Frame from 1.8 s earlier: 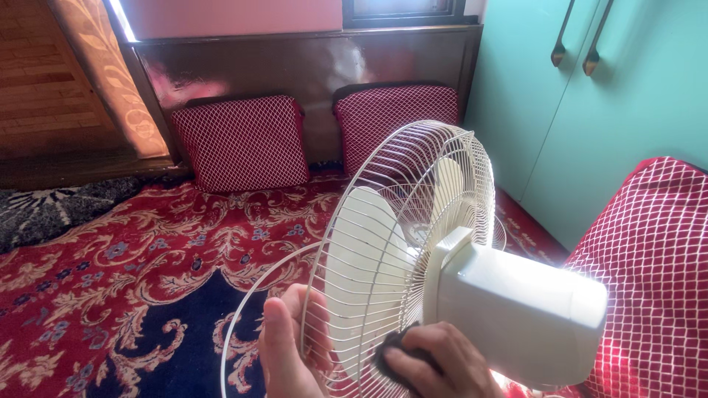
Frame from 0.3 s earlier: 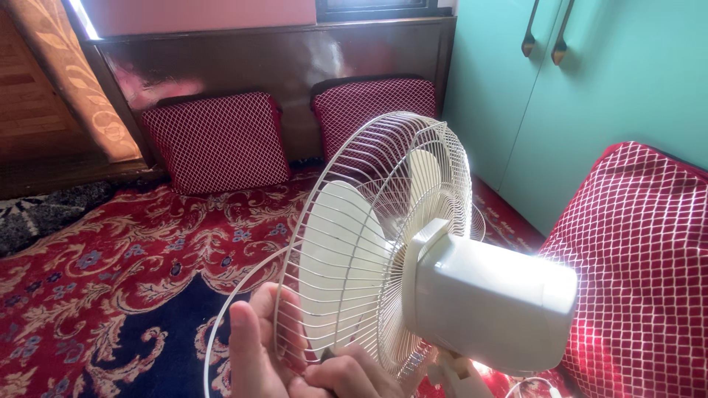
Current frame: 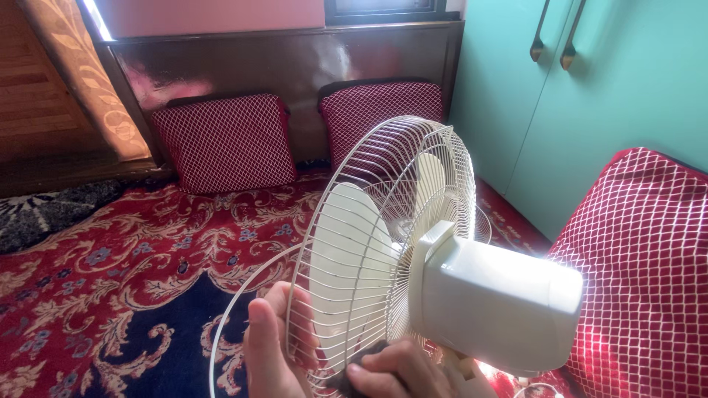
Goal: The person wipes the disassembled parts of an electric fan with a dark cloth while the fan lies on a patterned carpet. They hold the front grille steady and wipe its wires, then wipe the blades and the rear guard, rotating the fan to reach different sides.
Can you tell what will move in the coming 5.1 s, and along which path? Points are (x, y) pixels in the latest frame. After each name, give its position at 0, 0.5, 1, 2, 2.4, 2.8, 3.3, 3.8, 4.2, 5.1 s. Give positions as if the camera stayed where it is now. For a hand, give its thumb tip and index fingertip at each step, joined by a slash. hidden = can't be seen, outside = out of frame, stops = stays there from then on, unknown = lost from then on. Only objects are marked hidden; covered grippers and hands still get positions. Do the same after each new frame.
white electric table fan: (416, 276) (414, 277) (412, 278) (413, 278) (409, 278) (409, 281) (412, 280) (417, 278) (410, 274) (434, 274)
dark cloth: (352, 374) (338, 375) (351, 370) (416, 285) (437, 319) (423, 285) (432, 273) (470, 250) (478, 247) (511, 291)
left hand: (244, 308)/(308, 304) (238, 303)/(306, 308) (231, 303)/(296, 306) (256, 293)/(310, 307) (263, 288)/(308, 304) (266, 292)/(313, 306) (264, 295)/(310, 311) (269, 287)/(309, 303) (265, 336)/(302, 347) (292, 205)/(303, 243)
right hand: (338, 378)/(347, 367) (325, 385)/(331, 379) (349, 374)/(357, 363) (437, 304)/(431, 270) (447, 368)/(420, 333) (459, 316)/(430, 273) (452, 324)/(438, 272) (478, 270)/(457, 235) (466, 297)/(452, 229) (505, 316)/(498, 280)

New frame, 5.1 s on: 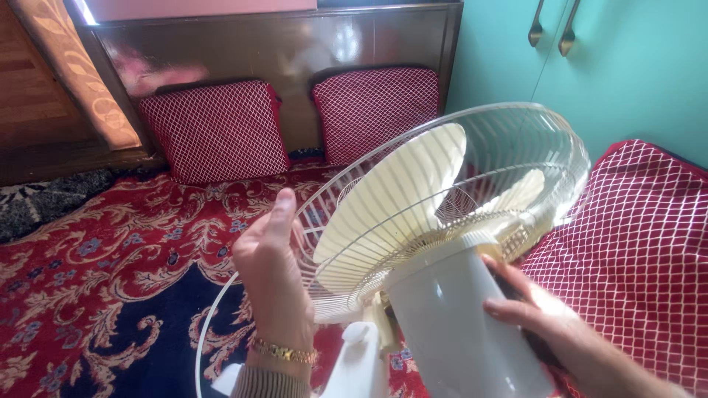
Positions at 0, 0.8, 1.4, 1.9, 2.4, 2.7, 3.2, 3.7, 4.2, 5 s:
white electric table fan: (426, 265) (372, 358) (371, 351) (360, 344) (364, 342) (359, 336) (375, 347) (376, 351) (351, 334) (356, 344)
dark cloth: (503, 282) (488, 272) (471, 261) (434, 237) (435, 235) (431, 233) (357, 262) (375, 302) (376, 334) (384, 338)
left hand: (282, 196)/(293, 234) (402, 261)/(376, 270) (407, 239)/(406, 219) unknown
right hand: (496, 307)/(491, 271) (440, 365)/(436, 346) (468, 268)/(465, 231) (439, 233)/(428, 220) (440, 237)/(430, 216) (433, 246)/(440, 208) (373, 297)/(356, 262) (378, 328)/(372, 307) (373, 342)/(377, 334) (384, 360)/(375, 338)

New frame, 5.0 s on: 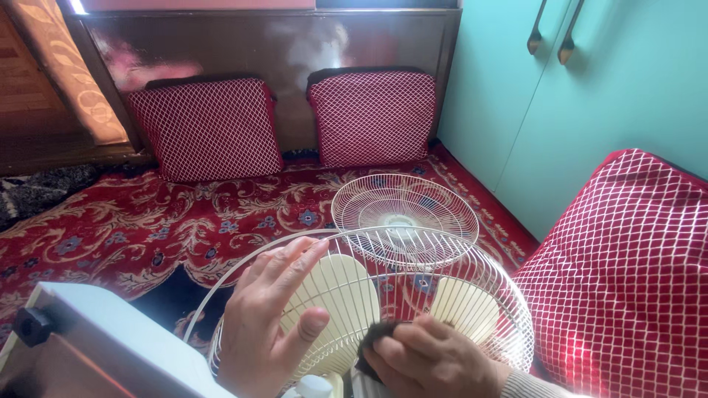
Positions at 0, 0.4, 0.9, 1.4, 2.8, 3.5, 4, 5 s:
white electric table fan: (348, 352) (354, 353) (346, 364) (358, 360) (359, 356) (363, 351) (354, 359) (365, 353)
dark cloth: (376, 345) (368, 266) (374, 334) (368, 298) (357, 293) (345, 278) (359, 292) (348, 261)
left hand: (326, 311)/(321, 241) (324, 316)/(322, 244) (327, 311)/(323, 242) (327, 316)/(333, 243) (349, 320)/(336, 243) (346, 317)/(326, 244) (345, 321)/(310, 236) (322, 314)/(304, 239)
right hand: (376, 368)/(367, 345) (370, 297)/(366, 274) (372, 362)/(365, 344) (356, 329)/(358, 307) (349, 324)/(351, 305) (330, 285)/(336, 270) (345, 328)/(346, 305) (341, 259)/(339, 254)

